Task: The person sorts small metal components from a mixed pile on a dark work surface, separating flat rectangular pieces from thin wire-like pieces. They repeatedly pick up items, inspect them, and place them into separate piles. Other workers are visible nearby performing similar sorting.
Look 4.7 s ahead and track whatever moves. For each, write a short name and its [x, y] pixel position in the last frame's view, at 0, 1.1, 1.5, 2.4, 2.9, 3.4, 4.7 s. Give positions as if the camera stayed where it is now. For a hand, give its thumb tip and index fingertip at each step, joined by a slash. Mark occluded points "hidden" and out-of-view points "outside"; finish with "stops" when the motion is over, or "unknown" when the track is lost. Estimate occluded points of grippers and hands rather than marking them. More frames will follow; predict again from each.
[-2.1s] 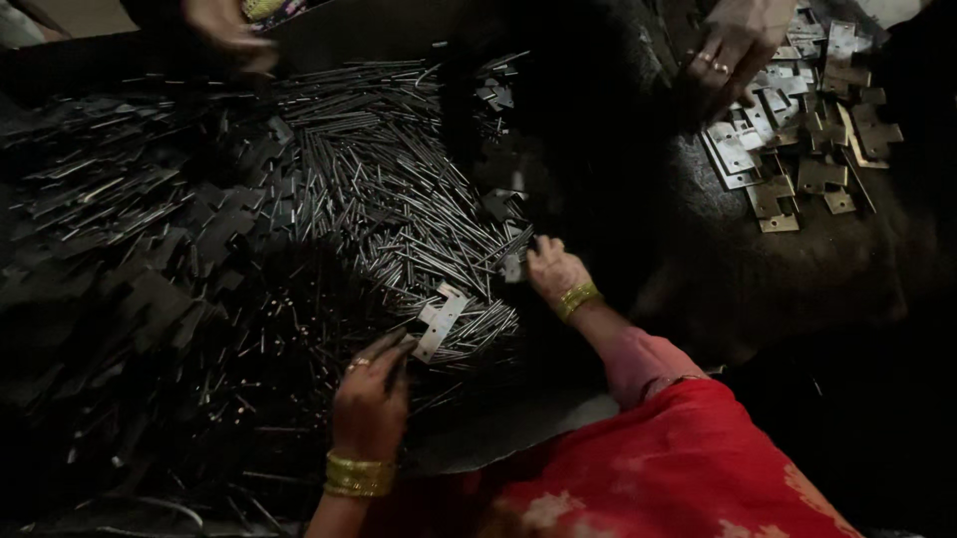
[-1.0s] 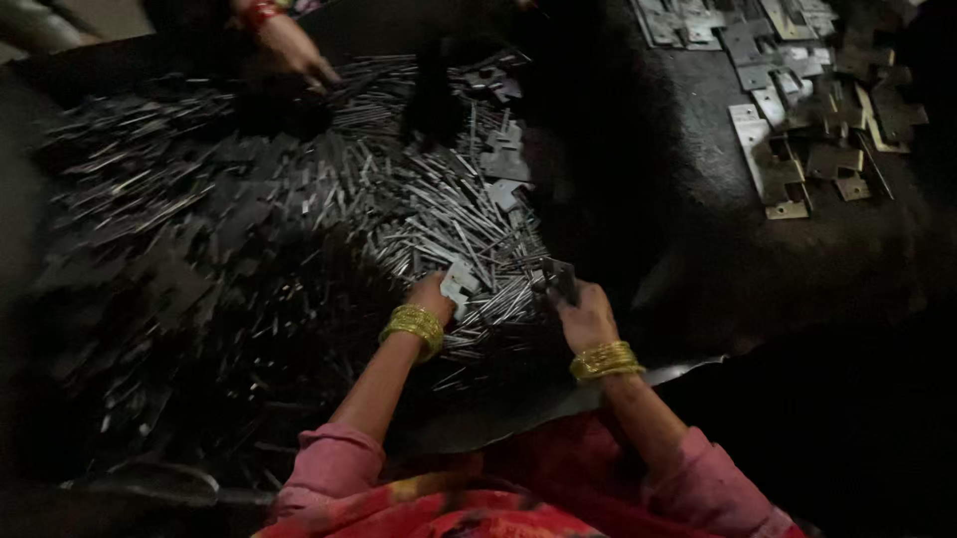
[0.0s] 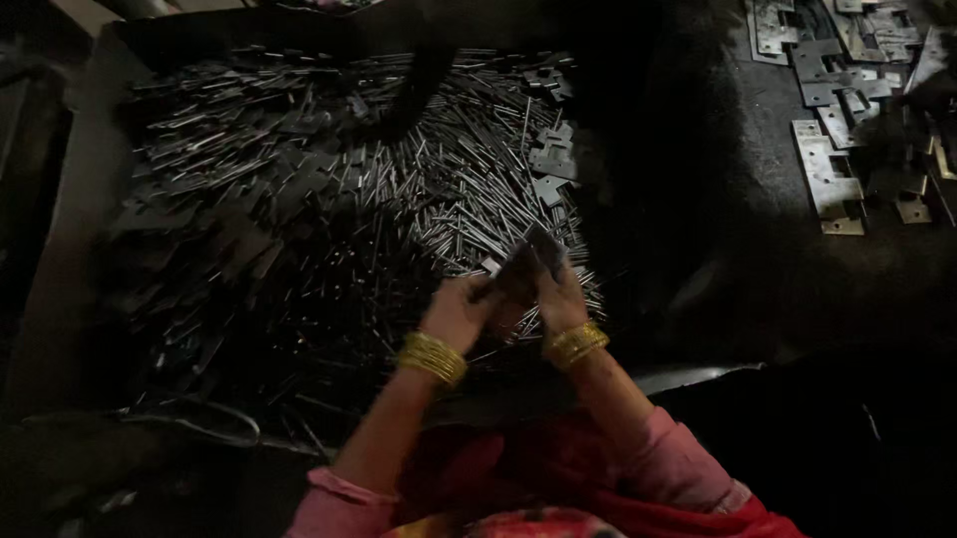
stack of steel hinge plates: [523, 273] [536, 315] [594, 247] [684, 356] [557, 331] [543, 317] hidden
left hand: [496, 297]/[497, 282] [527, 311]/[507, 293] [484, 297]/[474, 291] [655, 239]/[655, 242] [546, 294]/[543, 283] [500, 334]/[477, 298] [498, 349]/[491, 341]
right hand: [542, 251]/[541, 236] [544, 281]/[533, 271] [586, 269]/[586, 259] [705, 326]/[696, 329] [592, 299]/[555, 300] [531, 323]/[525, 319] [655, 195]/[659, 168]

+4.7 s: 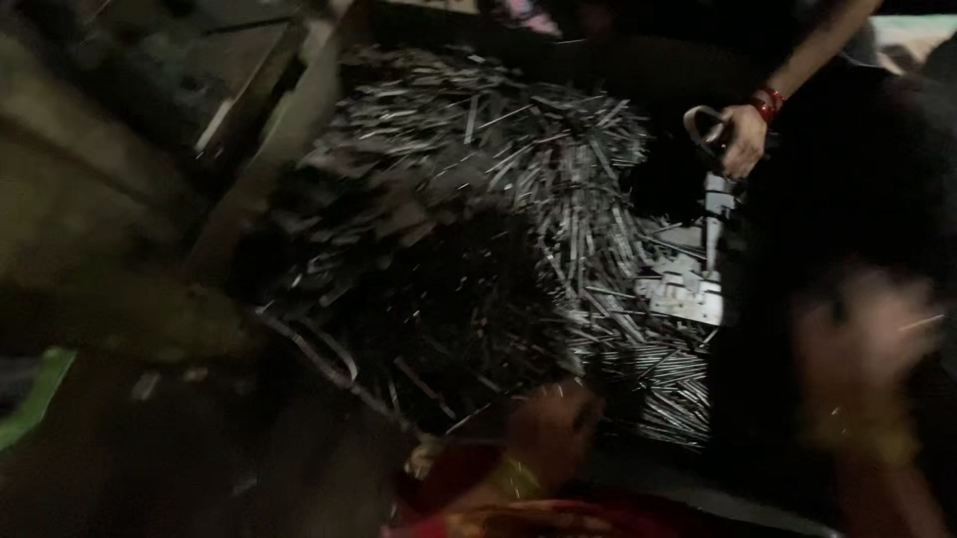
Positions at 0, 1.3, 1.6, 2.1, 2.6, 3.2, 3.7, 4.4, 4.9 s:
stack of steel hinge plates: hidden [630, 431] outside outside [874, 495] [814, 460] [774, 437] [636, 390] [672, 387]
left hand: [582, 405]/[577, 393] [639, 372]/[656, 381] [749, 416]/[749, 407] [657, 368]/[660, 361] [625, 462]/[635, 439] [609, 383]/[608, 371] [725, 312]/[726, 313] [610, 391]/[609, 368] [432, 291]/[414, 303]
right hand: [806, 316]/[822, 290] [621, 444]/[625, 417] outside outside [851, 477]/[839, 462] [760, 376]/[762, 381] [789, 412]/[781, 395] [671, 382]/[685, 367] [691, 411]/[705, 388]

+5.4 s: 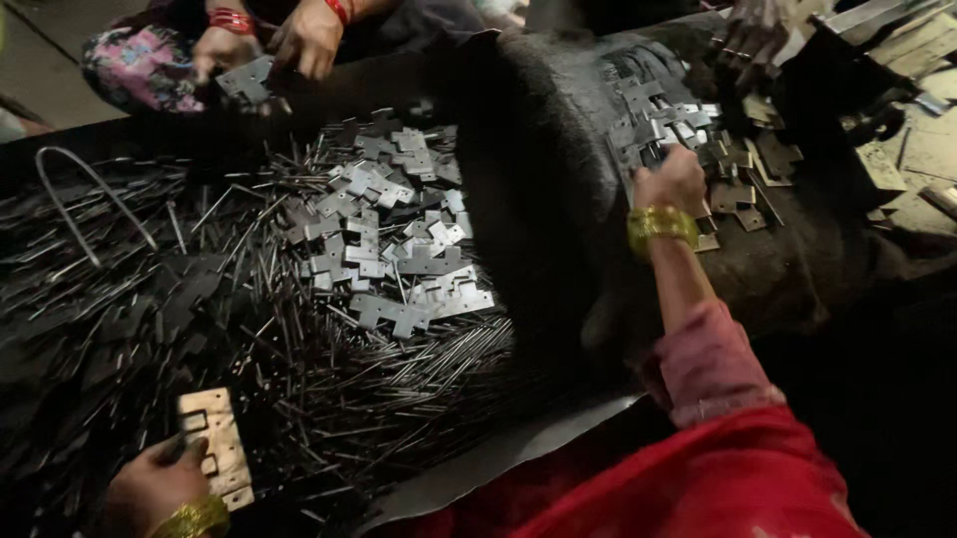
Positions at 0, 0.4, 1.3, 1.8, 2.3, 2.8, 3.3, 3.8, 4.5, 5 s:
brassy hinge plate: [217, 445] [391, 379] hidden hidden hidden hidden hidden hidden hidden hidden
stack of steel hinge plates: hidden hidden [517, 265] [517, 352] [465, 371] [409, 420] [691, 164] hidden hidden hidden
grey hinge plate: hidden hidden [234, 448] [234, 448] [234, 448] [214, 452] [190, 456] [337, 437] [343, 431] [349, 426]
stack of steel hinge plates: hidden hidden hidden hidden hidden hidden hidden hidden [528, 283] [471, 340]
left hand: [204, 441]/[185, 453] [362, 396]/[365, 395] [469, 273]/[462, 267] [394, 342]/[394, 340] [449, 401]/[429, 384] [353, 444]/[342, 413] [237, 454]/[194, 436] [364, 417]/[359, 404] [456, 288]/[451, 278] [323, 433]/[324, 410]
right hand: [641, 175]/[677, 162] [477, 335]/[449, 359] [517, 274]/[525, 258] [518, 321]/[514, 327] [465, 349]/[457, 352] [464, 395]/[450, 367] [625, 172]/[683, 147] [471, 333]/[476, 323] [543, 295]/[540, 277] [485, 298]/[478, 301]

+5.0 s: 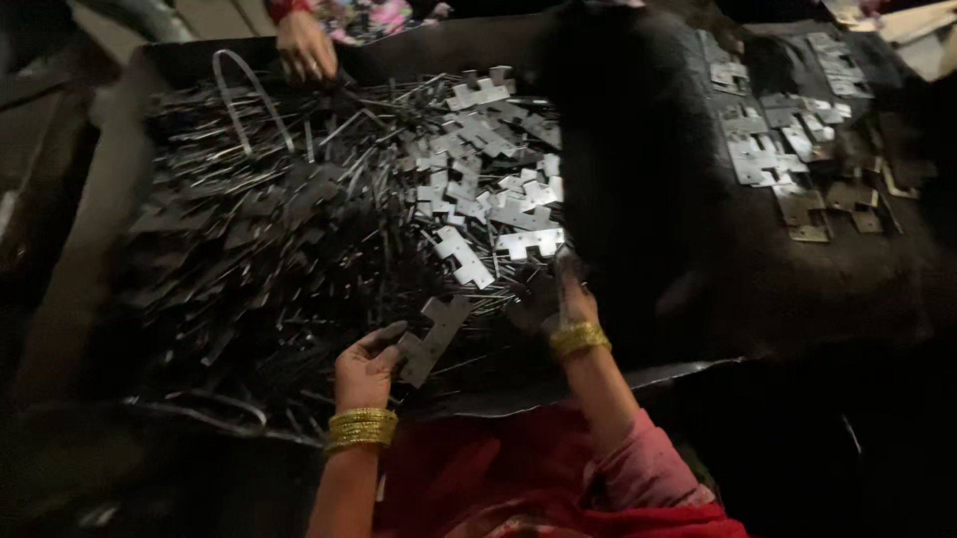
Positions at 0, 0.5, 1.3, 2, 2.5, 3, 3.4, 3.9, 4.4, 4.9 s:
grey hinge plate: [434, 338] [434, 338] [434, 338] [434, 338] [434, 338] [472, 342] hidden hidden hidden hidden
stack of steel hinge plates: [541, 299] [530, 281] [542, 267] [553, 255] [533, 288] [509, 326] [476, 329] [475, 346] [531, 324] [787, 158]
left hand: [400, 343]/[403, 325] [416, 331]/[414, 312] [364, 380]/[354, 360] [429, 330]/[427, 312] [365, 367]/[356, 349] [474, 342]/[471, 325] [469, 372]/[429, 337] [455, 370]/[453, 344] [271, 250]/[253, 256] [263, 266]/[239, 257]
right hand: [565, 261]/[556, 265] [526, 282]/[527, 279] [575, 249]/[577, 256] [545, 261]/[552, 249] [515, 271]/[514, 272] [536, 293]/[508, 297] [487, 317]/[482, 313] [479, 334]/[479, 313] [559, 330]/[558, 320] [751, 151]/[788, 154]

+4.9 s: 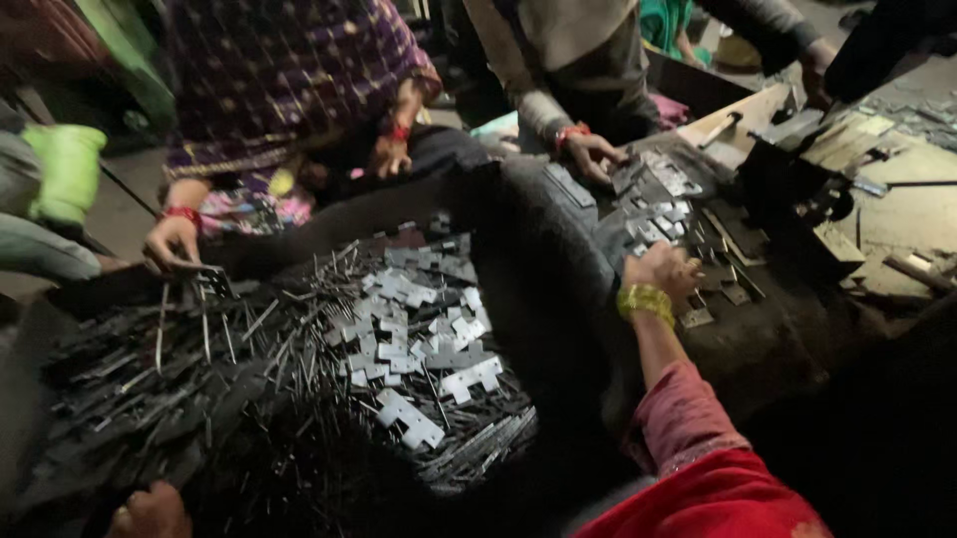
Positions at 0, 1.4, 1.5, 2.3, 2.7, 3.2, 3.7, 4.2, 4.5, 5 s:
stack of steel hinge plates: hidden [491, 390] [506, 343] [577, 375] [518, 444] [484, 488] [567, 362] [693, 318] [678, 326] [678, 326]
dull brass hinge plate: hidden [323, 517] [323, 517] [323, 517] [323, 517] [323, 517] [332, 525] [339, 533] [455, 480] hidden
stack of steel hinge plates: hidden hidden hidden hidden hidden hidden hidden hidden [482, 455] [463, 373]
left hand: [183, 493]/[152, 492] outside/[355, 533] outside [457, 369]/[455, 352] [464, 429]/[459, 420] [458, 522]/[451, 489] [301, 505]/[278, 480] outside [473, 498]/[471, 504] [434, 523]/[423, 504]
right hand: [628, 254]/[657, 251] [484, 422]/[481, 381] [491, 385]/[487, 369] [587, 356]/[577, 360] [533, 412]/[520, 428] [494, 447]/[507, 402] [584, 384]/[587, 365] [681, 325]/[723, 302] [504, 436]/[493, 434] [464, 379]/[462, 371]

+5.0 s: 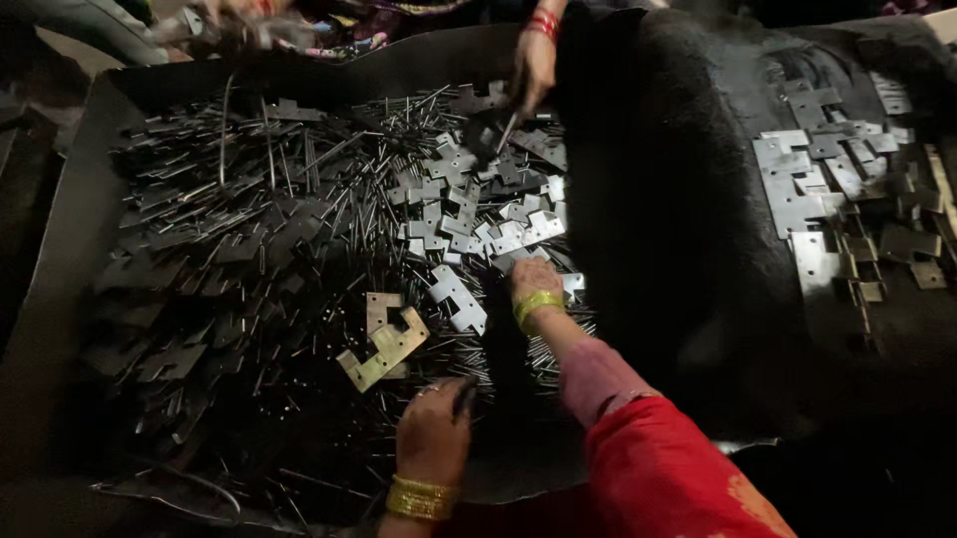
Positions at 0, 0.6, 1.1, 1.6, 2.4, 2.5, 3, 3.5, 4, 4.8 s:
stack of steel hinge plates: [526, 263] [698, 285] [548, 350] [531, 360] [826, 162] hidden hidden hidden hidden hidden
yellow brass hinge plate: [384, 351] [384, 351] [384, 351] [384, 351] [409, 333] [438, 332] hidden hidden hidden hidden
stack of steel hinge plates: hidden hidden hidden hidden hidden hidden [557, 364] [521, 263] [620, 272] [525, 370]
left hand: [469, 400]/[461, 380] [550, 285]/[555, 275] [511, 350]/[503, 335] [510, 383]/[510, 364] [416, 339]/[403, 324] [448, 326]/[433, 310] [518, 373]/[519, 348] [446, 316]/[441, 300] [523, 247]/[529, 225] [509, 360]/[497, 320]
right hand: [525, 269]/[525, 261] [692, 258]/[684, 259] [563, 329]/[557, 325] [549, 329]/[543, 315] [783, 152]/[844, 142] [732, 160]/[789, 150] [574, 328]/[534, 333] [509, 281]/[525, 272] [605, 260]/[598, 268] [545, 346]/[514, 347]

